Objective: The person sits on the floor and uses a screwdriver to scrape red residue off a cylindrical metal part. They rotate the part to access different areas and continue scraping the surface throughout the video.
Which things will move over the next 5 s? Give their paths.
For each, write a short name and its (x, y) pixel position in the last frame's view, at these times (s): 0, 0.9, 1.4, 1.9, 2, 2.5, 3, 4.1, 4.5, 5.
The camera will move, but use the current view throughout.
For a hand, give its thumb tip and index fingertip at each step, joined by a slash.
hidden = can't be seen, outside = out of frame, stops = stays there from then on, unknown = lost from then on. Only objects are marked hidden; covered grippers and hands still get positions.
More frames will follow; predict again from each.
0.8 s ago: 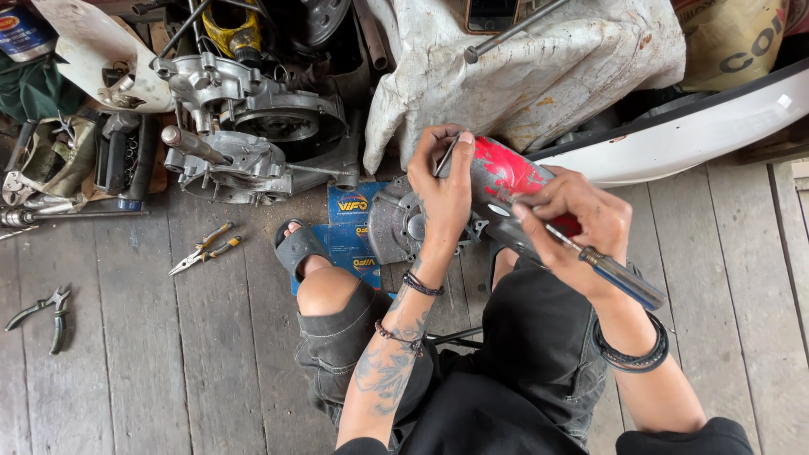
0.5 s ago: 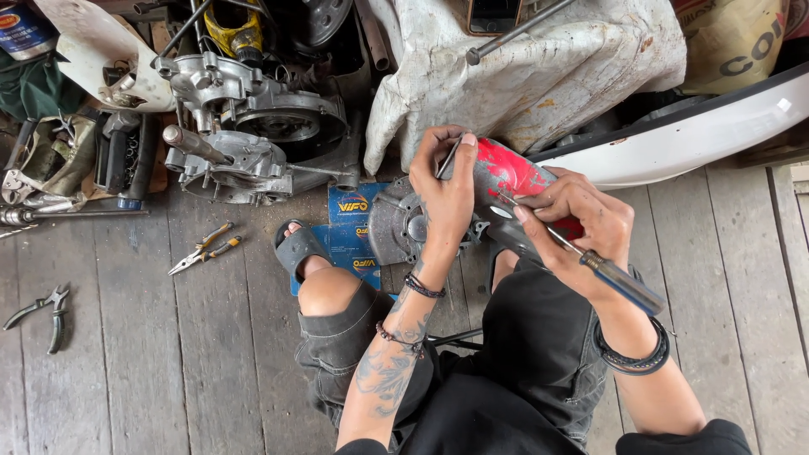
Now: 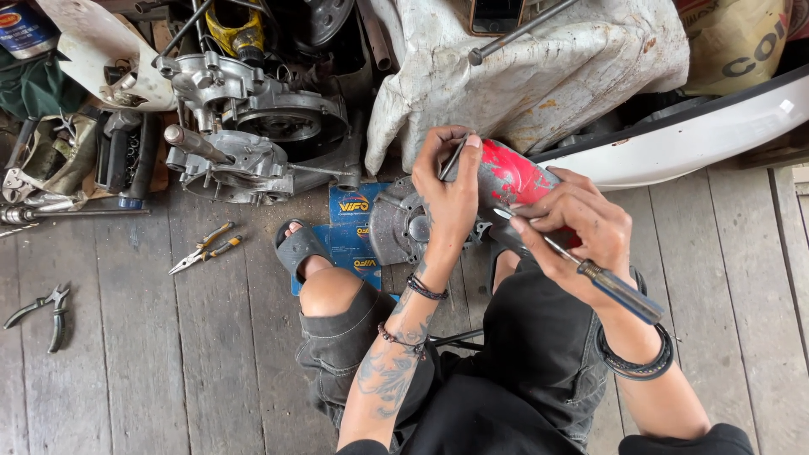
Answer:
screwdriver with dark striped handle: (587, 267) (580, 268) (596, 258) (565, 274) (565, 281) (568, 271) (571, 265) (573, 274) (573, 274) (585, 273)

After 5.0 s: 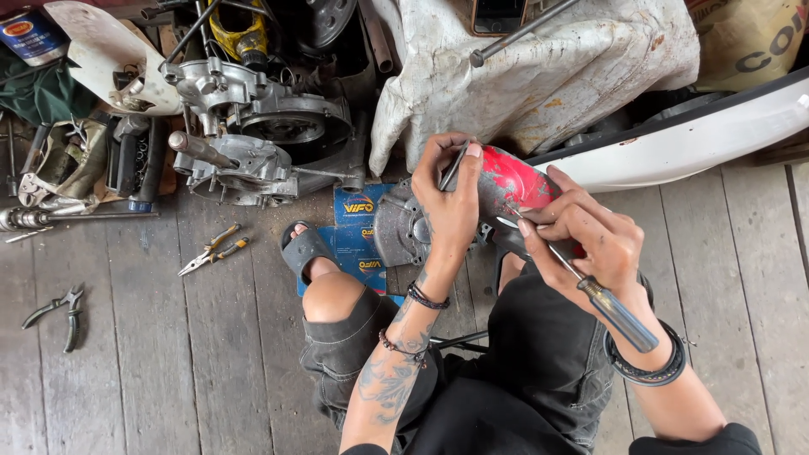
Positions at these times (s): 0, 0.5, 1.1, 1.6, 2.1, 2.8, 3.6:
red and gray cylindrical metal part: (514, 193) (516, 194) (518, 193) (517, 194) (519, 195) (517, 197) (496, 149)
screwdriver with dark striped handle: (587, 283) (589, 278) (594, 281) (594, 280) (588, 277) (596, 281) (635, 272)
left hand: (474, 145)/(473, 144) (473, 147)/(474, 145) (477, 148)/(478, 145) (476, 146)/(477, 145) (475, 147)/(478, 145) (474, 149)/(477, 148) (502, 165)/(465, 146)
right hand: (521, 217)/(540, 236) (526, 212)/(543, 228) (530, 217)/(547, 237) (526, 218)/(546, 236) (526, 214)/(541, 233) (526, 217)/(549, 239) (600, 212)/(617, 216)

